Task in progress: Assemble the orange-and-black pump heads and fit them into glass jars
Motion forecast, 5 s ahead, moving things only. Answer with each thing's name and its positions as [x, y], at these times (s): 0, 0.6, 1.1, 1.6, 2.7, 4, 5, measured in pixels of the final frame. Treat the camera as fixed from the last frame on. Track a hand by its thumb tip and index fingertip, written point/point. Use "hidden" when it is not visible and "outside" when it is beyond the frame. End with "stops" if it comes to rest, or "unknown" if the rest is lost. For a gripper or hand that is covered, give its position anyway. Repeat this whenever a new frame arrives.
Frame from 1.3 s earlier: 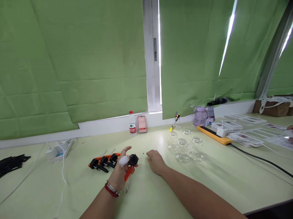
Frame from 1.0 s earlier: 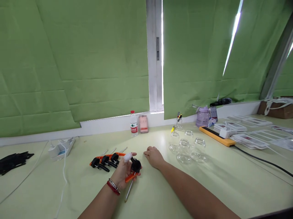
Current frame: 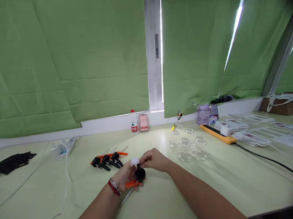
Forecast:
right hand: [142, 167]/[141, 164] [142, 171]/[141, 167] [143, 173]/[141, 166] [143, 173]/[141, 166] [142, 171]/[142, 166] [142, 169]/[141, 166] [142, 172]/[141, 166]

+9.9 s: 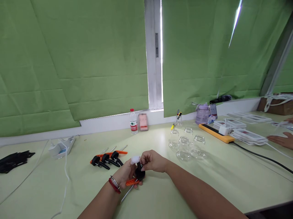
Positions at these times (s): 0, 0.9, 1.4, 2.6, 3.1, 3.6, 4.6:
orange-and-black pump head: [139, 174] [140, 174] [139, 174] [139, 173] [138, 168] [140, 161] [136, 158]
left hand: [140, 157]/[144, 168] [140, 158]/[144, 167] [141, 157]/[144, 167] [139, 157]/[143, 166] [138, 157]/[142, 159] [127, 147]/[135, 151] unknown
right hand: [142, 173]/[144, 165] [142, 173]/[144, 165] [142, 173]/[144, 165] [142, 169]/[140, 164] [141, 168]/[139, 162] [142, 161]/[141, 158] [140, 161]/[140, 159]

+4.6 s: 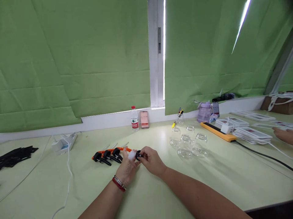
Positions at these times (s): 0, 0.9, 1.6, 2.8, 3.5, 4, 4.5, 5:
orange-and-black pump head: [137, 155] [136, 155] [134, 150] [135, 151] [137, 150] [138, 149] [137, 144] [136, 141]
orange-and-black pump head: [98, 156] [98, 156] [98, 156] hidden hidden [113, 153] [113, 150] [113, 146]
orange-and-black pump head: [107, 155] [107, 155] [107, 155] hidden hidden hidden [123, 147] [122, 143]
orange-and-black pump head: [116, 152] [116, 152] [116, 152] [116, 152] [129, 151] [131, 150] [130, 145] [129, 142]
right hand: [141, 158]/[141, 156] [140, 159]/[140, 157] [142, 152]/[142, 158] [146, 155]/[147, 155] [145, 154]/[146, 151] [137, 168]/[135, 154] [139, 158]/[136, 147] [139, 153]/[136, 144]

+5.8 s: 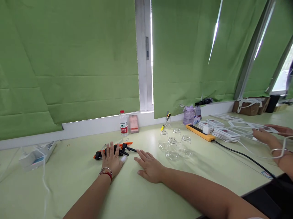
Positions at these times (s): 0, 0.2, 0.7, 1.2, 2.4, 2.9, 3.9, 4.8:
orange-and-black pump head: [125, 147] [125, 147] [128, 147] [136, 149] [125, 167] [116, 157] [129, 165] [130, 168]
clear glass jar: [172, 150] [172, 150] [171, 148] [164, 151] [153, 154] [152, 153] [146, 163] [146, 165]
left hand: [124, 155]/[118, 144] [126, 158]/[120, 145] [127, 151]/[126, 141] [134, 156]/[137, 150] [128, 176]/[129, 164] [122, 162]/[118, 153] [135, 172]/[133, 161] [136, 175]/[136, 161]
right hand: [139, 173]/[135, 157] [153, 167]/[146, 153] [167, 145]/[176, 133] [161, 152]/[168, 137] [156, 165]/[156, 149] [158, 151]/[158, 147] [153, 161]/[151, 154] [153, 161]/[149, 155]

